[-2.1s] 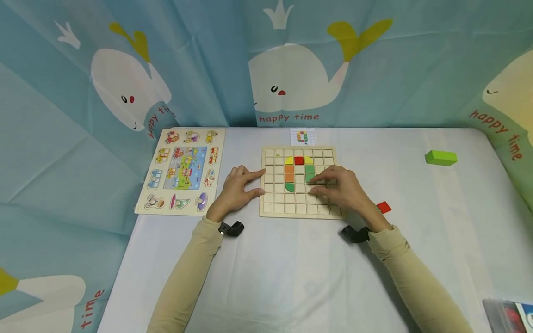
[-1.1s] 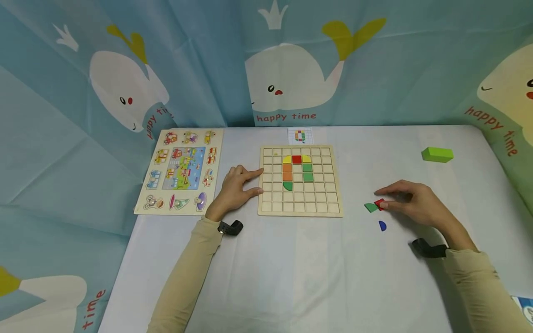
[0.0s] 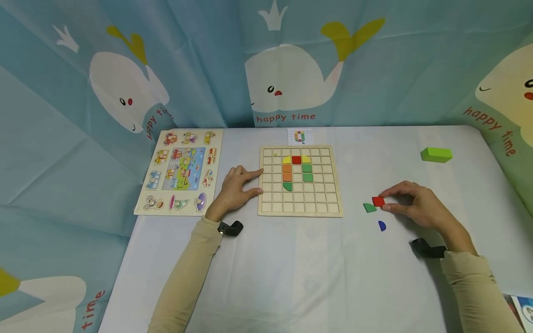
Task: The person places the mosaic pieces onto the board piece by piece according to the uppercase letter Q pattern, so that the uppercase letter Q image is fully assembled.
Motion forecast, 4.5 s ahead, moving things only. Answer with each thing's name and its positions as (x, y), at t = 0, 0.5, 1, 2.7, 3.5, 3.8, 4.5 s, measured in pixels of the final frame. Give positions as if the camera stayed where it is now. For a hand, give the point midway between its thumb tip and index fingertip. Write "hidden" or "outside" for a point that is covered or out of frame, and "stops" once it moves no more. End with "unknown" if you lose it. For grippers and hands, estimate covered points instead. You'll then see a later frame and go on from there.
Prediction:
red square mosaic piece: (378, 202) (371, 194) (352, 181) (298, 187) stops
right hand: (394, 203) (386, 195) (365, 182) (312, 188) stops

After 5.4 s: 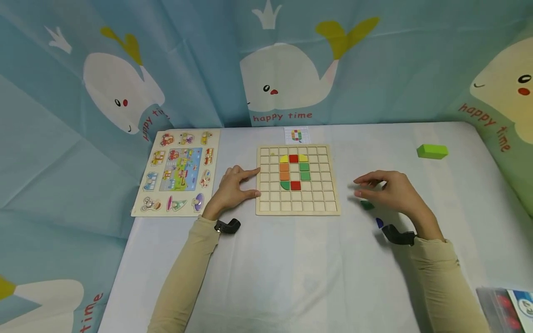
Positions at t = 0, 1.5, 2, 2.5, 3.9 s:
green quarter-circle mosaic piece: (367, 204) (361, 201) (361, 193) (351, 186) (312, 182)
right hand: (366, 189) (370, 203) (368, 197) (362, 186) (323, 182)

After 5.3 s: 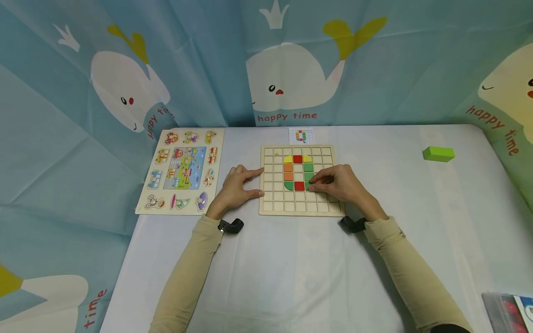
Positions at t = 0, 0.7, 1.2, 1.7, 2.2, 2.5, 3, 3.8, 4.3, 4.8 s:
blue semicircle mosaic piece: (384, 225) (384, 225) (384, 225) (384, 223) (378, 216) (376, 219) (377, 217) (362, 207) (337, 198) (315, 193)
right hand: (322, 187) (370, 196) (395, 219) (391, 225) (390, 220) (386, 223) (387, 222) (372, 210) (348, 202) (326, 196)

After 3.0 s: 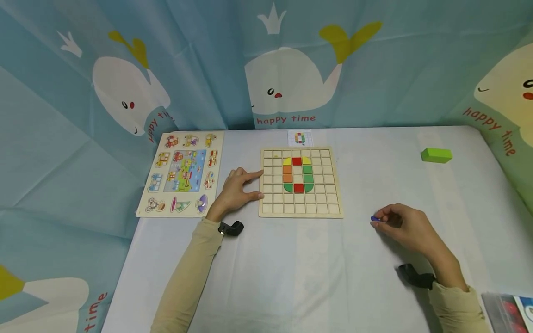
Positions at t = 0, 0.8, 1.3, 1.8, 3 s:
blue semicircle mosaic piece: (376, 218) (361, 208) (336, 200) (314, 195) (309, 195)
right hand: (386, 223) (371, 211) (347, 203) (325, 198) (320, 199)

